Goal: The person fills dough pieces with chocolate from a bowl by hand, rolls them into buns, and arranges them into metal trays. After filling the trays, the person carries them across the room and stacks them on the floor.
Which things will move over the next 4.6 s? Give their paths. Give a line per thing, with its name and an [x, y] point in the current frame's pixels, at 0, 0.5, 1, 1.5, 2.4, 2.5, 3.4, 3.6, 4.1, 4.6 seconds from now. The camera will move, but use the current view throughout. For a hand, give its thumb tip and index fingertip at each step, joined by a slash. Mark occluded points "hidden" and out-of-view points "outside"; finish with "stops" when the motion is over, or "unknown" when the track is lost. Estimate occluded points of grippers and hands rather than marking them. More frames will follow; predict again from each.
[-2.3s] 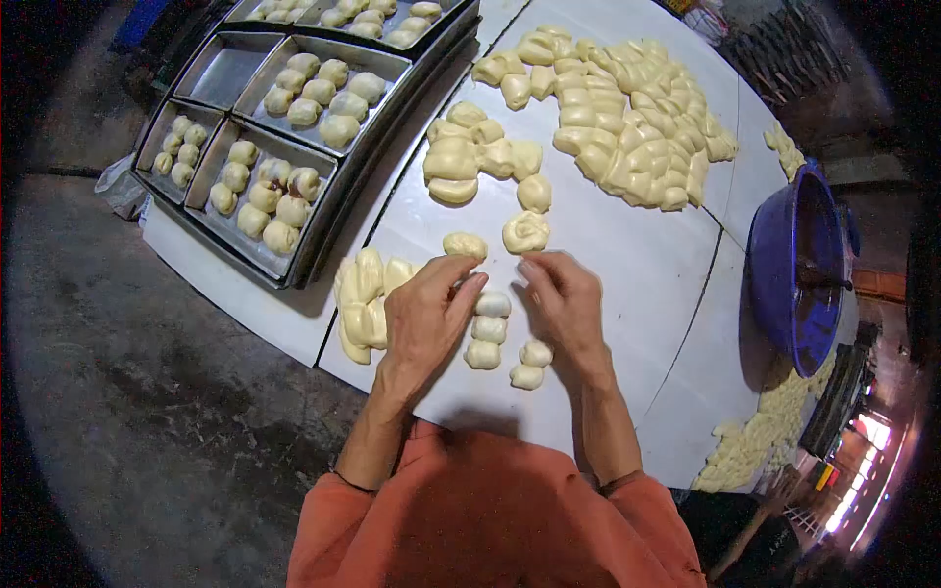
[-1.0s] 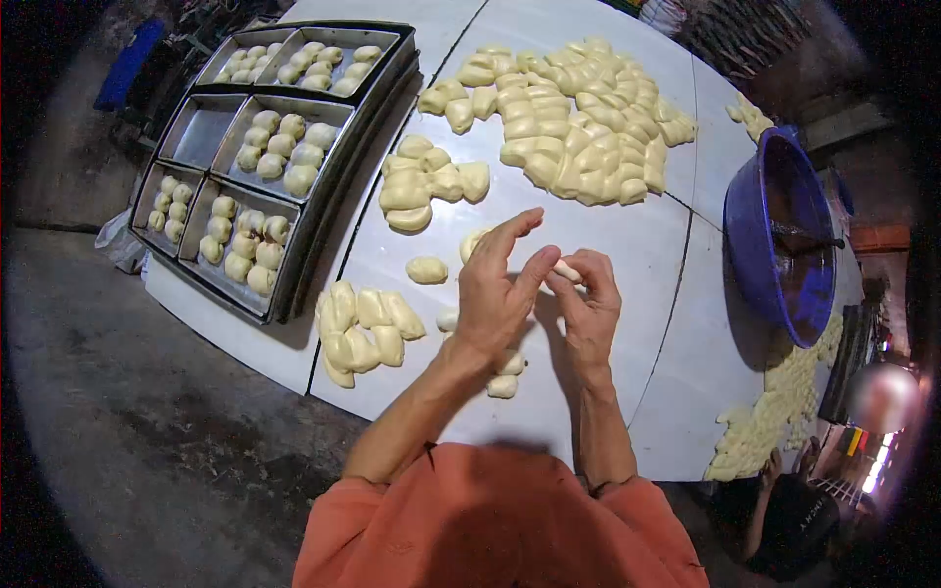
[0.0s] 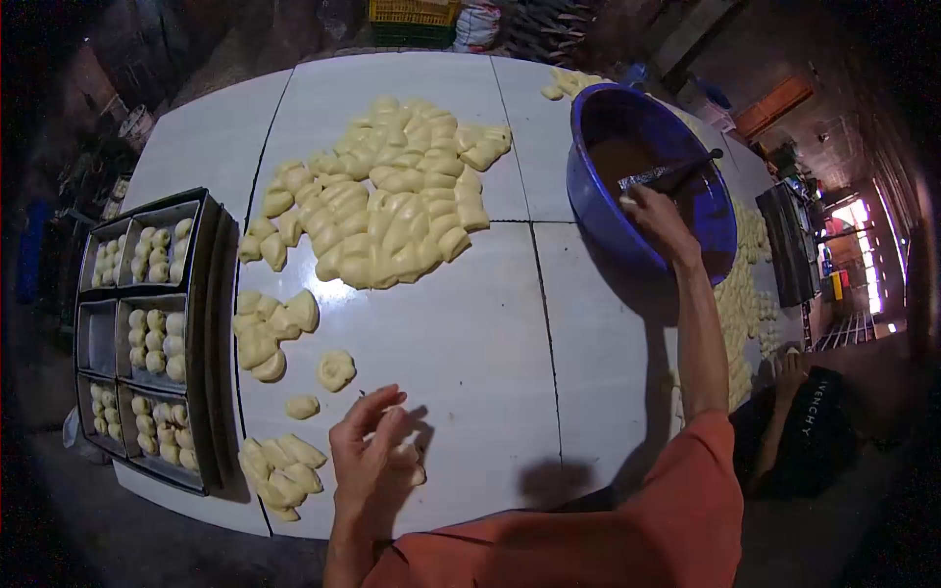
dough bun: [629, 201] [633, 224] [614, 236] [389, 369] [382, 395] [383, 400] [386, 403] [396, 407] [385, 415] [387, 438]
left hand: [395, 412]/[394, 391] [410, 419]/[406, 396] [455, 399]/[458, 380] [360, 374]/[377, 366] [361, 376]/[377, 369] [361, 377]/[375, 368] [375, 400]/[380, 390] [385, 399]/[398, 389] [373, 404]/[384, 403] [319, 430]/[311, 406]
right hand: [624, 201]/[627, 195] [617, 232]/[617, 232] [625, 199]/[618, 195] [401, 368]/[392, 344] [387, 388]/[384, 391] [387, 391]/[381, 386] [382, 403]/[388, 385] [395, 391]/[404, 387] [388, 411]/[386, 384] [396, 440]/[396, 427]

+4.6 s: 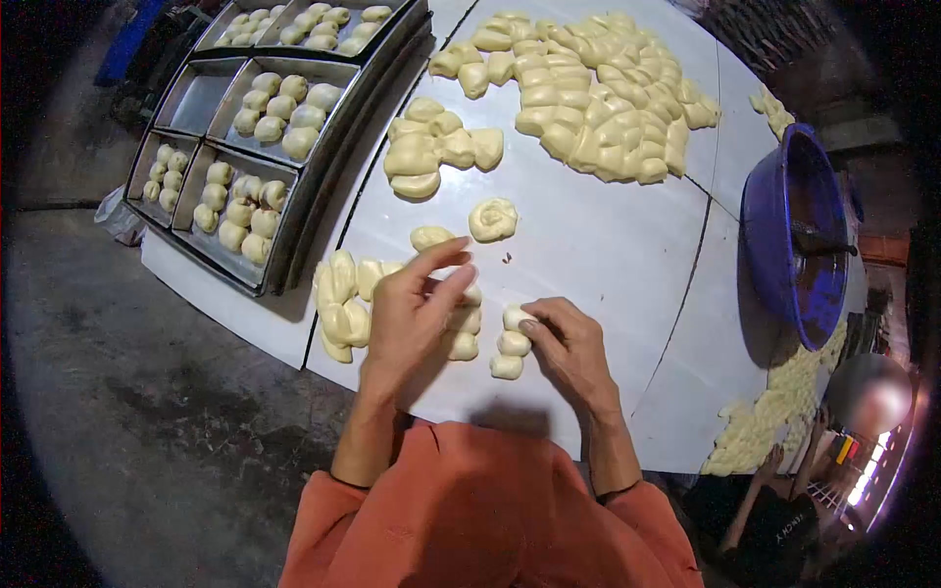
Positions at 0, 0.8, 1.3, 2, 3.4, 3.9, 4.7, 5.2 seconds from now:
dough bun: [516, 316] [518, 320] [516, 324] [495, 339] [193, 88] [191, 89] [212, 85] [213, 83]
row of three dough buns: [465, 320] [465, 332] [460, 324] [401, 386] [176, 104] [161, 105] [168, 107] [171, 106]
pair of dough buns: [510, 354] [510, 354] [505, 360] [503, 363] [201, 109] [196, 107] [210, 104] [190, 110]
left hand: [467, 272]/[463, 243] [474, 315]/[472, 295] [470, 362]/[481, 292] [423, 397]/[449, 357] [179, 125]/[186, 83] [179, 119]/[174, 103] [179, 122]/[170, 117] [176, 122]/[171, 117]
right hand: [530, 323]/[531, 309] [539, 316]/[535, 300] [495, 392]/[503, 331] [481, 382]/[495, 348] [195, 90]/[203, 79] [199, 74]/[187, 70] [223, 77]/[205, 76] [219, 47]/[207, 42]

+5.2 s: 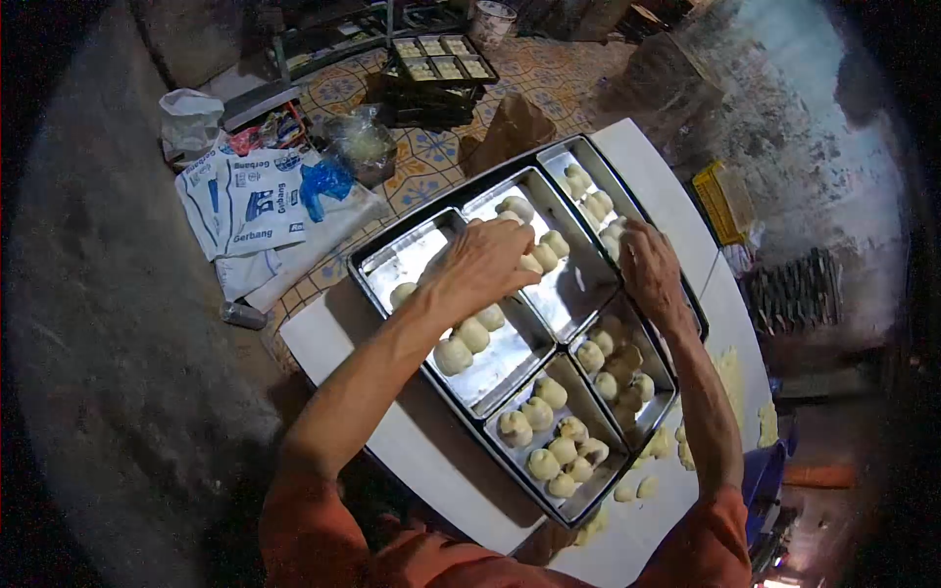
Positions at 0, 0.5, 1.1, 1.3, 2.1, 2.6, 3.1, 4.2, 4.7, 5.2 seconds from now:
dough bun: [603, 516] [603, 516] [603, 516] [603, 516] [622, 521] [668, 537] [639, 539] [759, 509] [738, 487] [759, 499]
left hand: [536, 278]/[522, 250] [533, 269]/[524, 256] [594, 437]/[601, 421] [614, 521]/[617, 511] [607, 541]/[622, 514] [604, 535]/[616, 516] [640, 540]/[637, 535] [653, 542]/[653, 527] [647, 546]/[647, 534] [665, 543]/[664, 530]
right hand: [622, 251]/[626, 236] [625, 498]/[628, 504] [643, 504]/[659, 491] [630, 505]/[634, 495] [629, 531]/[629, 513] [679, 540]/[676, 530] [651, 546]/[651, 531] [767, 507]/[765, 504] [728, 487]/[726, 480] [769, 497]/[764, 488]

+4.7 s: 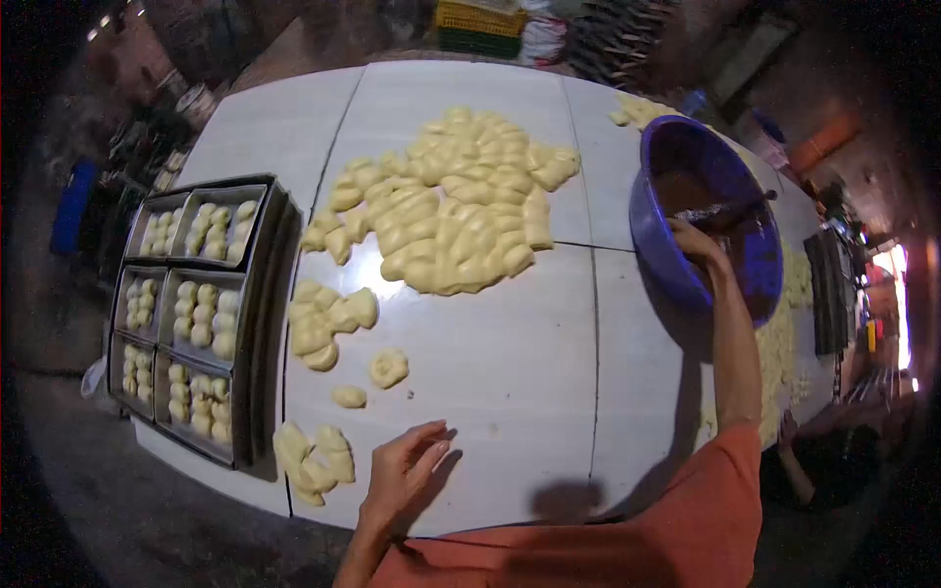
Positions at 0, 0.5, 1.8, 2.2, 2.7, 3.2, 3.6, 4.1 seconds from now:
dough bun: [676, 225] [704, 219] [382, 392] [388, 389] [405, 401] [424, 422] [453, 436] [458, 439]
left hand: [446, 449]/[442, 428] [440, 442]/[439, 417] [348, 429]/[351, 408] [355, 421]/[361, 405] [371, 433]/[377, 413] [398, 444]/[401, 429] [362, 468]/[351, 450] [311, 485]/[299, 473]
right hand: [655, 239]/[649, 231] [710, 205]/[696, 199] [359, 429]/[357, 417] [373, 426]/[368, 418] [386, 440]/[377, 425] [395, 421]/[408, 422] [430, 464]/[430, 446] [327, 486]/[335, 466]

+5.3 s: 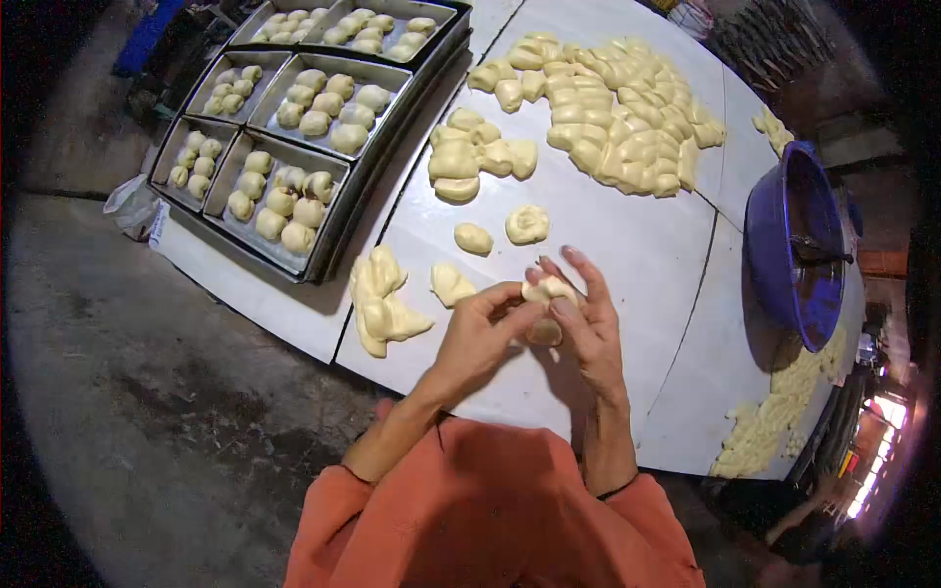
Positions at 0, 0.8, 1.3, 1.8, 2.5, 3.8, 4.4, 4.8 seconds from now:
dough bun: [548, 293] [627, 327] [793, 234] [776, 237] [642, 267] [575, 301] [550, 316] [549, 313]
left hand: [538, 308]/[541, 298] [665, 361]/[636, 269] [605, 304]/[601, 283] [604, 316]/[601, 300] [628, 262]/[642, 264] [579, 290]/[586, 278] [553, 304]/[539, 277] [380, 314]/[358, 295]
right hand: [557, 301]/[563, 251] [670, 322]/[655, 299] [798, 227]/[795, 226] [770, 236]/[766, 238] [680, 248]/[664, 240] [589, 280]/[599, 272] [566, 323]/[565, 305] [525, 315]/[527, 294]

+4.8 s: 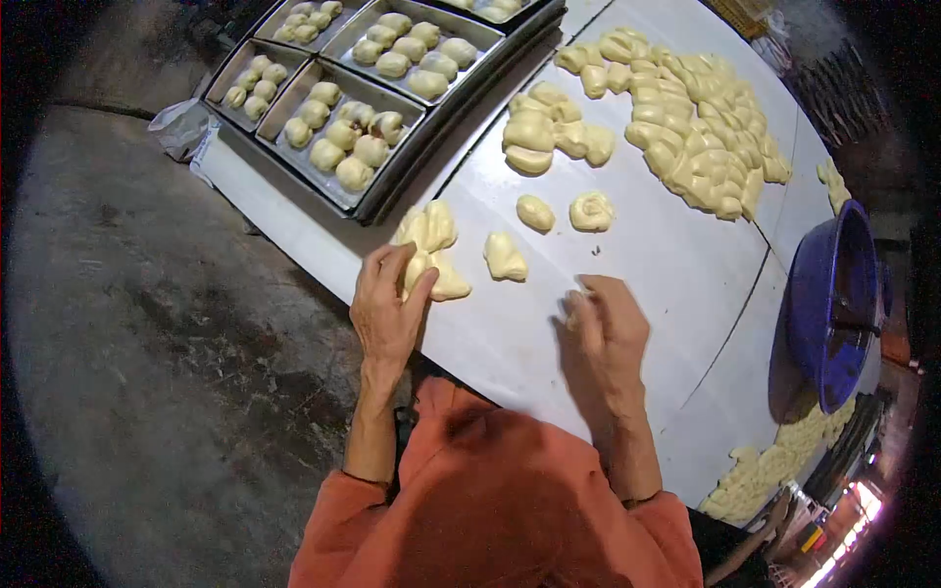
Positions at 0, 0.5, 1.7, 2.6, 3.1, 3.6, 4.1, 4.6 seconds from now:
dough bun: [447, 281] [435, 289] [501, 304] [597, 301] [722, 339] [816, 283] [821, 307] [831, 305]
left hand: [426, 269]/[407, 245] [393, 279]/[390, 263] [470, 310]/[481, 289] [580, 299]/[580, 273] [722, 384]/[741, 280] [688, 317]/[687, 295] [677, 322]/[681, 302] [707, 327]/[706, 310]
right hand: [577, 302]/[583, 282] [447, 305]/[456, 287] [485, 312]/[485, 303] [607, 304]/[610, 290] [782, 341]/[770, 324] [814, 286]/[818, 278] [823, 293]/[817, 292] [854, 290]/[847, 285]

